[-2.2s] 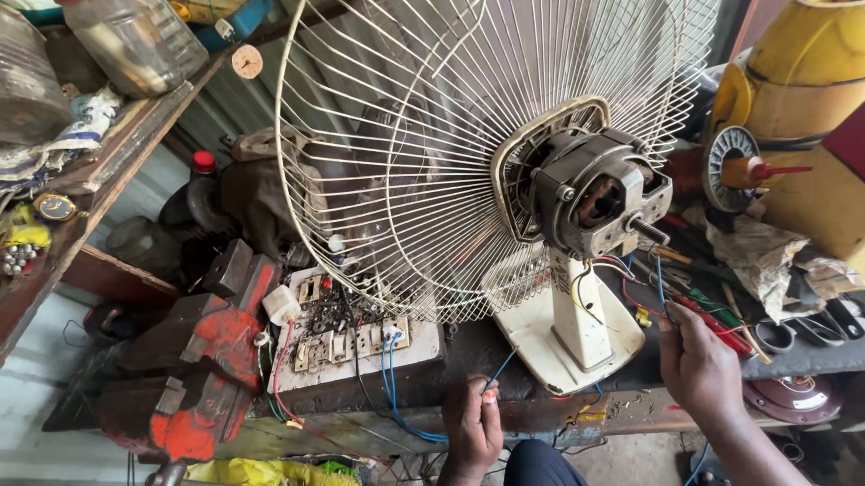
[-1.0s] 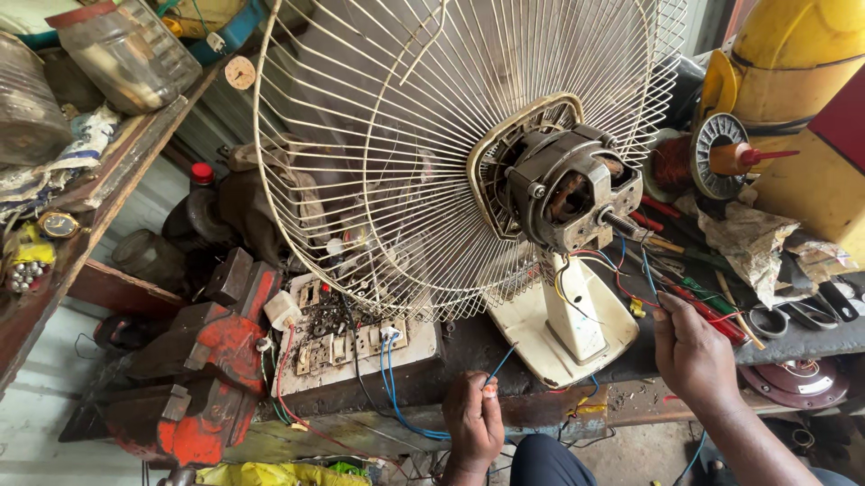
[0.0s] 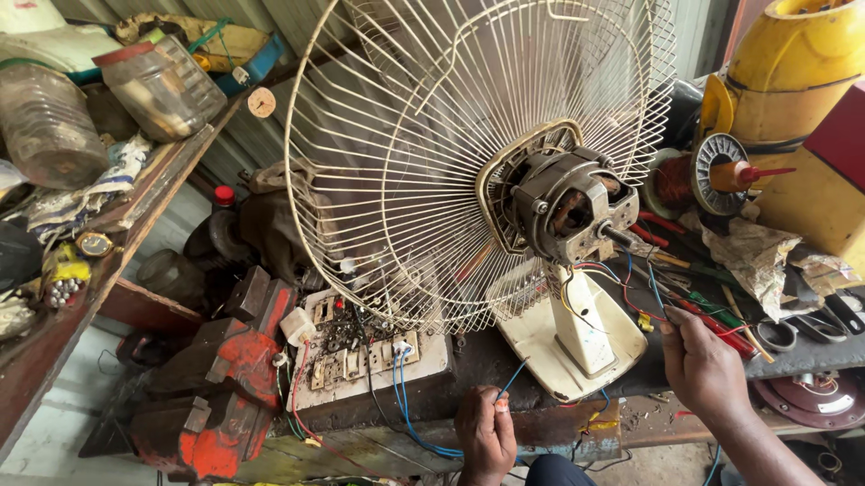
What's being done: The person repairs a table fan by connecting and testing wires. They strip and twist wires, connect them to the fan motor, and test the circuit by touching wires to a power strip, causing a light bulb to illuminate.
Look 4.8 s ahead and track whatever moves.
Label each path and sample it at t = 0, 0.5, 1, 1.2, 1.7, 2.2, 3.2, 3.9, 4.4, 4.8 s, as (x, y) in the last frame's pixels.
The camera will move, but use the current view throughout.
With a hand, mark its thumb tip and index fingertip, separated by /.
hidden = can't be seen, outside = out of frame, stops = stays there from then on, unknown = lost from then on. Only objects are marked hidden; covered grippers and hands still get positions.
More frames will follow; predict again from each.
blue test lead wire: (655, 290) (655, 291) (655, 292) (655, 291) (652, 293) (654, 295) (649, 303) (647, 309) stops
right hand: (664, 327)/(670, 312) (664, 328)/(671, 312) (662, 328)/(670, 311) (662, 328)/(668, 310) (660, 328)/(666, 311) (662, 332)/(667, 314) (666, 343)/(668, 320) (666, 350)/(669, 329) (661, 344)/(664, 325) (665, 344)/(667, 337)

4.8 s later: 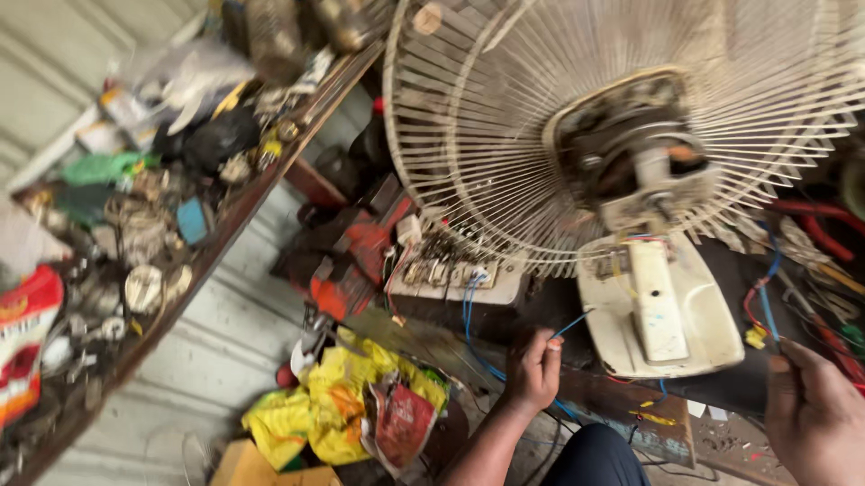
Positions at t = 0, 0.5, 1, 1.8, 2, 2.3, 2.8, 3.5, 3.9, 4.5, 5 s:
blue test lead wire: (565, 328) (567, 360) (564, 359) (569, 360) (568, 359) (566, 361) (540, 363) (480, 369) stops
blue test lead wire: (769, 317) (681, 392) (639, 375) (630, 376) (632, 378) (629, 378) (607, 371) (564, 361) (564, 365) (565, 367) (556, 369)
left hand: (555, 340)/(558, 342) (552, 372)/(561, 373) (547, 372)/(557, 373) (550, 371)/(561, 374) (550, 372)/(561, 375) (550, 374)/(560, 376) (524, 376)/(533, 377) (471, 387)/(478, 381) (471, 387)/(477, 385) stops
right hand: (782, 365)/(791, 358) (703, 428)/(706, 406) (661, 417)/(660, 392) (648, 415)/(648, 392) (648, 416)/(648, 392) (644, 415)/(643, 392) (625, 404)/(620, 383) (585, 391)/(574, 372) (584, 393)/(573, 375) (584, 396)/(574, 376) (575, 399)/(566, 380)

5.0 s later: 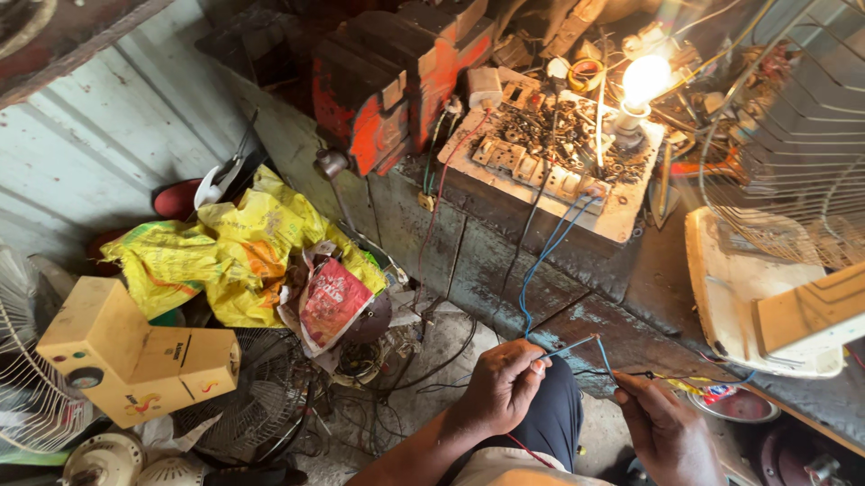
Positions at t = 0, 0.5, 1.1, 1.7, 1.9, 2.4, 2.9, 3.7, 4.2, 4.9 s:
blue test lead wire: (560, 350) (564, 356) (604, 386) (680, 418) (682, 423) (656, 399) (654, 408) (650, 415) (648, 418) (803, 380)
blue test lead wire: (605, 359) (605, 370) (622, 399) (664, 427) (667, 429) (742, 472) (749, 462) (717, 447) (701, 448) (755, 468)
left hand: (538, 362)/(544, 364) (543, 367)/(549, 369) (586, 394)/(589, 398) (660, 425)/(663, 424) (667, 428)/(668, 429) (644, 408)/(639, 413) (645, 416)/(637, 421) (639, 422)/(628, 421) (633, 424)/(633, 421) (780, 394)/(779, 398)
right hand: (621, 399)/(617, 376) (620, 407)/(618, 385) (635, 441)/(635, 416) (668, 461)/(673, 438) (671, 465)/(675, 441) outside/(744, 477) outside/(760, 481) (714, 484)/(735, 470) (699, 478)/(723, 472) outside/(763, 483)

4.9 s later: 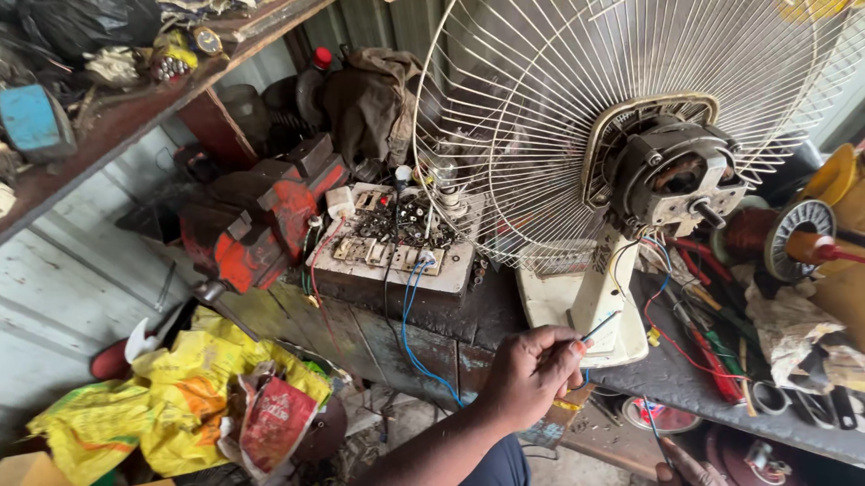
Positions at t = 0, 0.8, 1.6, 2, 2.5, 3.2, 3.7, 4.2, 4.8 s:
blue test lead wire: (653, 424) (685, 343) (669, 315) (635, 342) (622, 335) (677, 319) (670, 335) (623, 339) (620, 338)
right hand: (656, 448)/(659, 434) (690, 393)/(699, 364) (670, 363)/(683, 335) (637, 383)/(647, 356) (625, 377)/(635, 350) (675, 363)/(686, 338) (668, 377)/(682, 352) (627, 378)/(638, 353) (623, 377)/(634, 351)

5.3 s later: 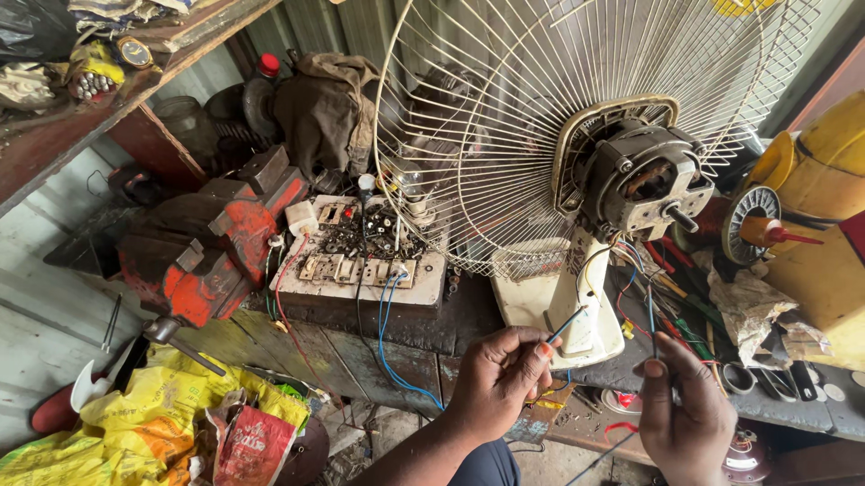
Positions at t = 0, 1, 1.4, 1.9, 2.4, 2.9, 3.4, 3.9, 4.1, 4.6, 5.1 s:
blue test lead wire: (560, 329) (563, 332) (562, 336) (578, 327) (575, 326) (571, 323) (570, 325) (535, 316) (518, 310) (513, 311) (510, 311)
blue test lead wire: (651, 317) (614, 341) (607, 345) (657, 330) (658, 318) (653, 317) (639, 317) (683, 308) (673, 311) (659, 319) (656, 321)
left hand: (545, 350)/(556, 350) (548, 352)/(559, 351) (548, 357)/(559, 357) (566, 347)/(574, 349) (561, 345)/(570, 345) (559, 343)/(566, 343) (556, 345)/(566, 345) (524, 327)/(525, 323) (512, 323)/(512, 320) (502, 322)/(502, 321) (500, 321)/(500, 320)
right hand: (653, 364)/(664, 339) (611, 383)/(624, 357) (609, 389)/(622, 362) (656, 379)/(668, 353) (652, 363)/(665, 338) (647, 363)/(660, 337) (646, 362)/(657, 336) (671, 339)/(686, 319) (658, 345)/(671, 329) (642, 348)/(659, 334) (644, 347)/(656, 335)

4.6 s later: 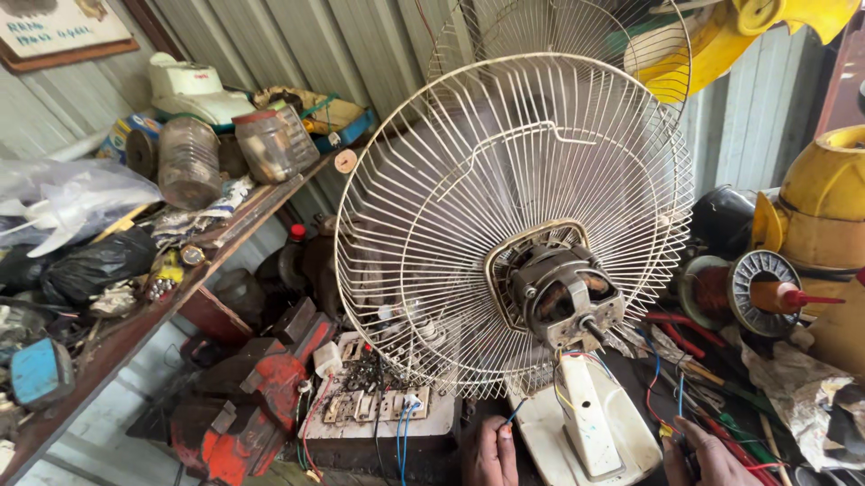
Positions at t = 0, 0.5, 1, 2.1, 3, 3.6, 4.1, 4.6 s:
right hand: (672, 439)/(684, 419) (671, 437)/(678, 421) (672, 445)/(679, 425) (672, 450)/(685, 427) (668, 450)/(676, 428) (667, 450)/(673, 425) (667, 457)/(670, 432) (674, 449)/(686, 434)

